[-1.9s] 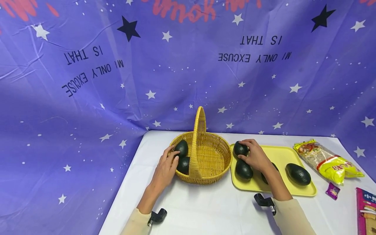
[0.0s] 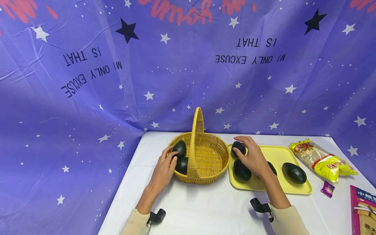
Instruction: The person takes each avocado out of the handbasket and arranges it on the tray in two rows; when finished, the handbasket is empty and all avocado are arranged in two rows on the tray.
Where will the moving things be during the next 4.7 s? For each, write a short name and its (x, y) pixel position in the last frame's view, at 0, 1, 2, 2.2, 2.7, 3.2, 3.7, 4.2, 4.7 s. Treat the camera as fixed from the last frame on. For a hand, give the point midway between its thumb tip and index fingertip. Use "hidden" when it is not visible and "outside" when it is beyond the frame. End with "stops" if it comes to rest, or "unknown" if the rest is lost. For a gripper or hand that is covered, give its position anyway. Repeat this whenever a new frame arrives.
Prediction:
right hand: (234, 144) (221, 150) (205, 158) (202, 158) (197, 158) (194, 159) (187, 164) (182, 164) (179, 165)

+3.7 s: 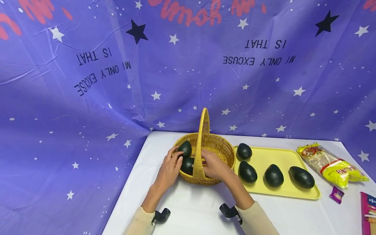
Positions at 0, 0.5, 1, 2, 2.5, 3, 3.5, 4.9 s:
dark green avocado: (188, 166) (188, 166) (188, 165) (192, 164) (198, 162) (201, 161) (204, 160) (214, 158)
right hand: (193, 164) (188, 164) (185, 165) (189, 165) (199, 161) (199, 161) (202, 161) (211, 159)

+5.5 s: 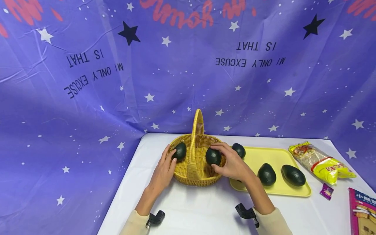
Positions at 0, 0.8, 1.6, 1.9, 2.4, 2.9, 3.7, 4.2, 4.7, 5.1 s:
dark green avocado: (213, 157) (223, 155) (230, 153) (235, 153) (239, 154) (243, 155) (252, 155) (256, 154) stops
right hand: (210, 157) (222, 156) (229, 154) (232, 154) (237, 154) (242, 155) (250, 156) (254, 154) stops

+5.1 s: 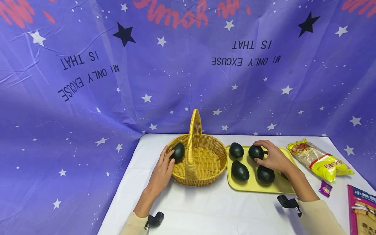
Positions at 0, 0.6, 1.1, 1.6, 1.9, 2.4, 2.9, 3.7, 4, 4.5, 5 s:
right hand: (254, 152) (254, 153) (253, 153) (253, 153) (253, 153) (254, 153) (254, 153) (250, 149) (246, 150) (242, 152) (238, 154)

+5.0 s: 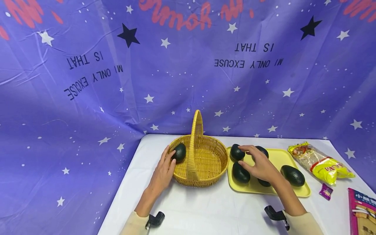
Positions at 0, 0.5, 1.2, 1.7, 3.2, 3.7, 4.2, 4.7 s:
right hand: (239, 155) (234, 157) (227, 157) (222, 157) (208, 158) (202, 159) (198, 159) (194, 158)

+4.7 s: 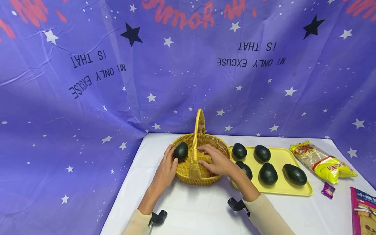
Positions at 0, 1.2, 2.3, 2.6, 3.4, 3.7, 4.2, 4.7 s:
dark green avocado: (181, 151) (181, 151) (180, 153) (180, 153) (181, 155) (182, 155) (187, 154) (193, 153)
right hand: (197, 156) (189, 153) (180, 151) (177, 152) (176, 157) (178, 157) (183, 156) (191, 154)

